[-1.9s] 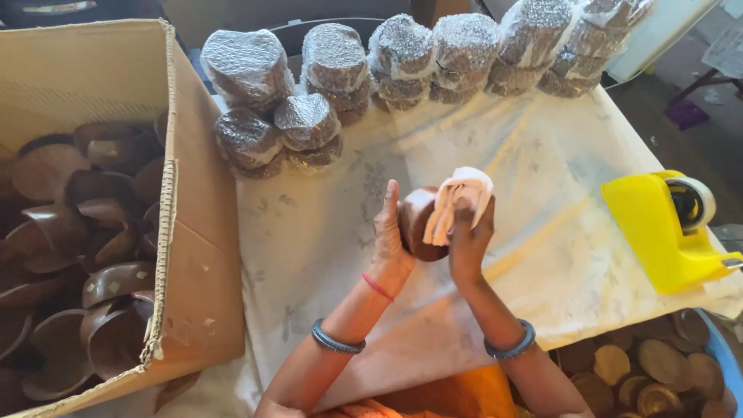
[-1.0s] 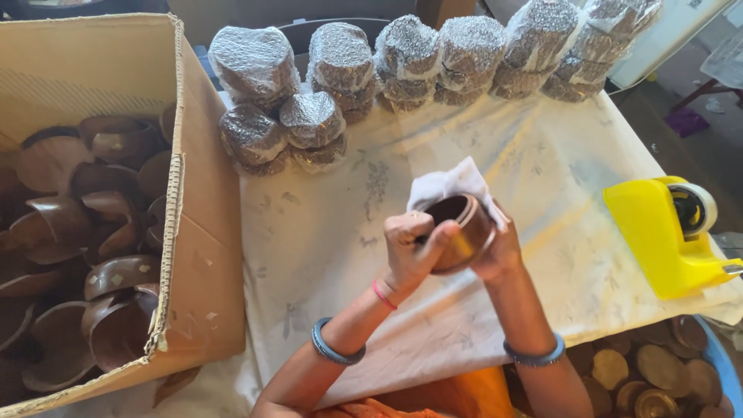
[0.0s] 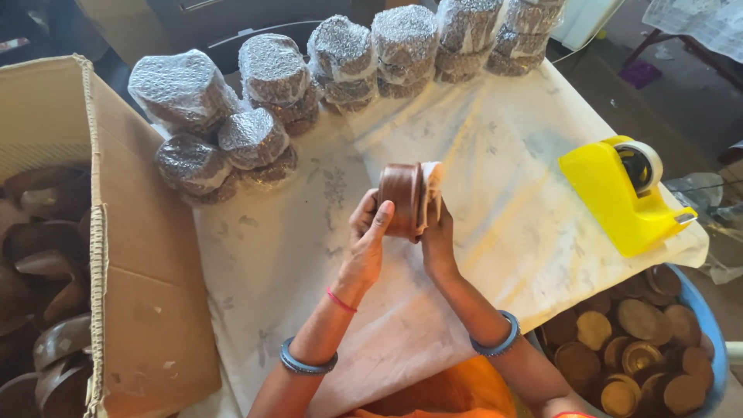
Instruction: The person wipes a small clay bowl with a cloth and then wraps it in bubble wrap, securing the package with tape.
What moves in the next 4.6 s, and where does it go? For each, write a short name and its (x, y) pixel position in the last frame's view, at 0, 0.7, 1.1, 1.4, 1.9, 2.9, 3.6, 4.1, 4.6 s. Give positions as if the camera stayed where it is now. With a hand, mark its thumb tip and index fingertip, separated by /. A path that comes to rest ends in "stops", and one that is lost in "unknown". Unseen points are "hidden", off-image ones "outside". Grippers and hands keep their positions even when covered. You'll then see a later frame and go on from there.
small brown clay bowl: (401, 201) (393, 192) (378, 193) stops
pale pink cloth: (431, 192) (490, 203) (497, 207) stops
round brown clay lid: hidden hidden hidden hidden hidden hidden hidden (668, 335) (513, 227)
left hand: (389, 203)/(399, 199) (408, 222)/(402, 218) (404, 225)/(408, 195) (404, 241)/(394, 200) (394, 237)/(383, 193) (388, 234)/(377, 189) (390, 233)/(381, 191) (397, 240)/(376, 200) (392, 221)/(379, 198)
right hand: (432, 197)/(418, 190) (501, 202)/(508, 200) (502, 217)/(526, 189) (498, 223)/(529, 192) (646, 306)/(646, 303) (567, 312)/(584, 303) (597, 320)/(607, 319) (685, 340)/(689, 340) (515, 226)/(517, 211)

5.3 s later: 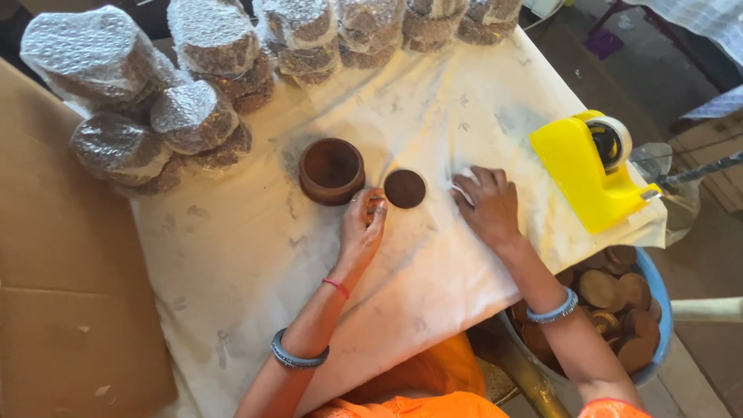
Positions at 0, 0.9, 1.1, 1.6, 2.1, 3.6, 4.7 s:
pale pink cloth: (464, 183) (434, 133) (435, 131) (401, 141) (401, 157) (416, 162) (399, 176)
round brown clay lid: (404, 188) (410, 186) (408, 177) (391, 160) (383, 160) (392, 158) (391, 150)
left hand: (383, 203)/(381, 192) (423, 198)/(415, 165) (420, 180)/(408, 149) (378, 145)/(397, 147) (361, 145)/(384, 130) (370, 141)/(396, 129) (374, 141)/(400, 132)
right hand: (454, 193)/(456, 179) (423, 129)/(434, 115) (425, 127)/(435, 115) (401, 141)/(403, 124) (395, 153)/(395, 138) (408, 161)/(401, 145) (393, 176)/(383, 162)

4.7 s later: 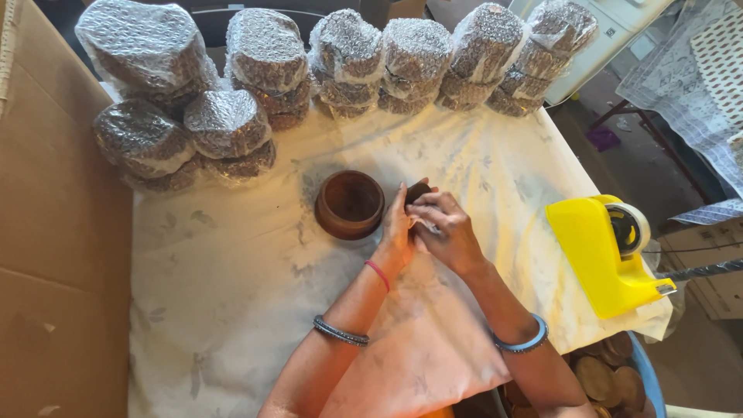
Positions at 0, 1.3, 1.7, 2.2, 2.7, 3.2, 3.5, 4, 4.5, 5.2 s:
pale pink cloth: (423, 224) (442, 209) (438, 220) (409, 209) (407, 207) (409, 192) (409, 190) (395, 210) (429, 213) (437, 210)
left hand: (402, 185)/(427, 181) (419, 188)/(430, 199) (395, 184)/(411, 187) (395, 186)/(425, 188) (395, 182)/(414, 174) (396, 189)/(415, 202) (395, 185)/(422, 180) (381, 181)/(413, 173) (401, 182)/(416, 171) (391, 179)/(419, 173)
right hand: (418, 224)/(412, 208) (438, 192)/(441, 180) (435, 194)/(429, 198) (408, 217)/(407, 189) (410, 214)/(405, 190) (419, 204)/(415, 177) (418, 199)/(413, 175) (401, 215)/(392, 191) (435, 192)/(438, 174) (447, 193)/(448, 170)

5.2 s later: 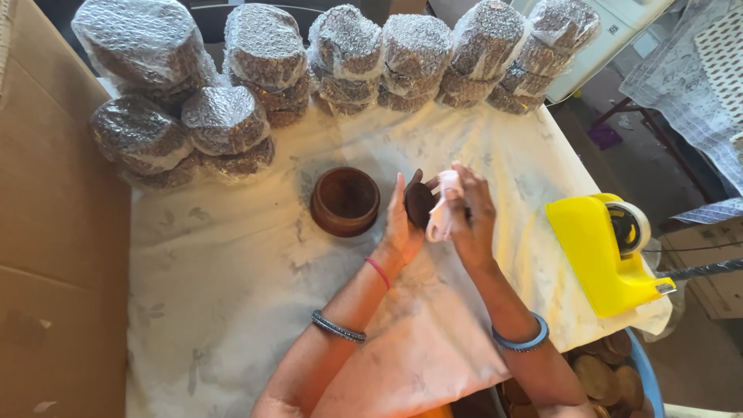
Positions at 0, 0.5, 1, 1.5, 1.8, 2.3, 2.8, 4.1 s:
pale pink cloth: (442, 207) (428, 207) (433, 212) (417, 232) (433, 219) (423, 229) (415, 228) (438, 221)
round brown clay lid: (420, 204) (416, 202) (418, 205) (409, 195) (416, 202) (414, 198) (408, 195) (426, 212)
left hand: (396, 175)/(424, 169) (403, 176)/(425, 164) (408, 179)/(433, 173) (394, 177)/(418, 172) (405, 176)/(432, 173) (406, 176)/(433, 177) (392, 174)/(419, 170) (430, 187)/(444, 188)
right hand: (453, 190)/(455, 166) (431, 202)/(425, 180) (432, 200)/(428, 183) (412, 223)/(405, 211) (432, 198)/(428, 185) (421, 210)/(416, 197) (412, 221)/(406, 208) (441, 195)/(434, 177)

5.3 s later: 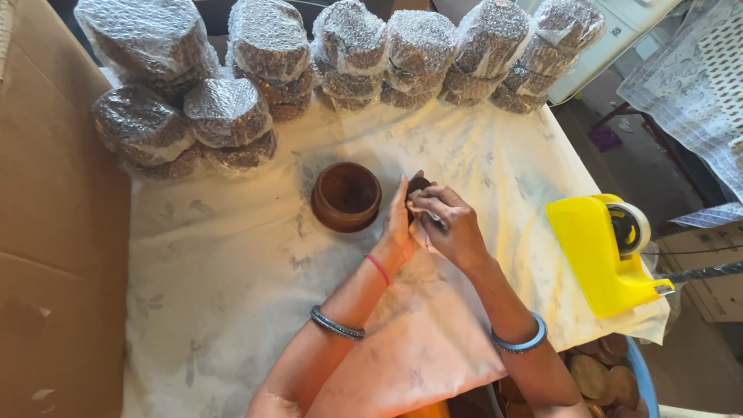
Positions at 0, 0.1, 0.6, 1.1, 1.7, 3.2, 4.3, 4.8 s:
pale pink cloth: (420, 225) (425, 230) (422, 221) (433, 226) (450, 218) (444, 219) (433, 221) (445, 224)
round brown clay lid: (417, 192) (417, 193) (419, 191) (414, 187) (434, 186) (428, 189) (419, 179) (430, 198)
left hand: (402, 178)/(423, 173) (400, 176)/(421, 170) (406, 177)/(436, 177) (394, 173)/(413, 158) (425, 192)/(430, 182) (425, 184)/(431, 182) (405, 184)/(410, 182) (419, 181)/(434, 187)
right hand: (421, 213)/(414, 203) (425, 221)/(416, 210) (423, 212)/(417, 196) (433, 191)/(429, 192) (454, 181)/(457, 167) (446, 185)/(448, 171) (432, 192)/(432, 193) (445, 194)/(443, 181)

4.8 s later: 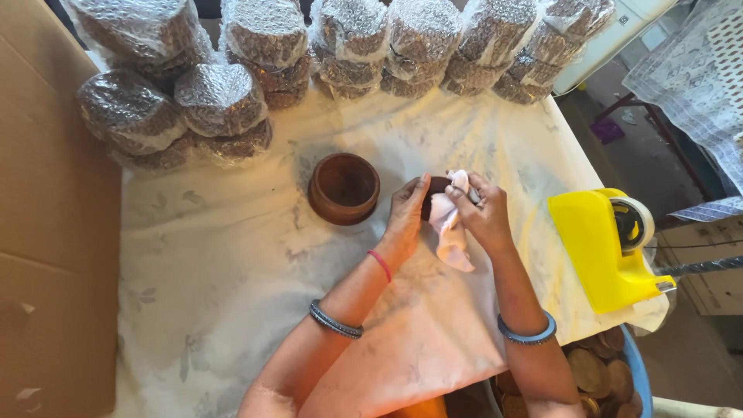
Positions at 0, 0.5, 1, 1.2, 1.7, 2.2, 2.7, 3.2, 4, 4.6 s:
pale pink cloth: (450, 221) (434, 219) (445, 215) (445, 210) (430, 216) (420, 224) (428, 224) (439, 226) (429, 232) (435, 235)
round brown clay lid: (435, 194) (421, 185) (424, 194) (426, 196) (410, 194) (411, 190) (416, 193) stops
left hand: (425, 176)/(440, 182) (399, 172)/(416, 172) (412, 173)/(435, 166) (414, 173)/(439, 170) (399, 171)/(421, 160) (398, 173)/(420, 166) (408, 174)/(433, 170) (410, 173)/(433, 169) stops
right hand: (452, 190)/(449, 177) (432, 188)/(434, 180) (446, 179)/(456, 161) (447, 180)/(462, 163) (422, 201)/(415, 183) (416, 216)/(409, 205) (424, 213)/(416, 199) (433, 198)/(430, 185) (422, 212)/(415, 200) (427, 210)/(421, 198)

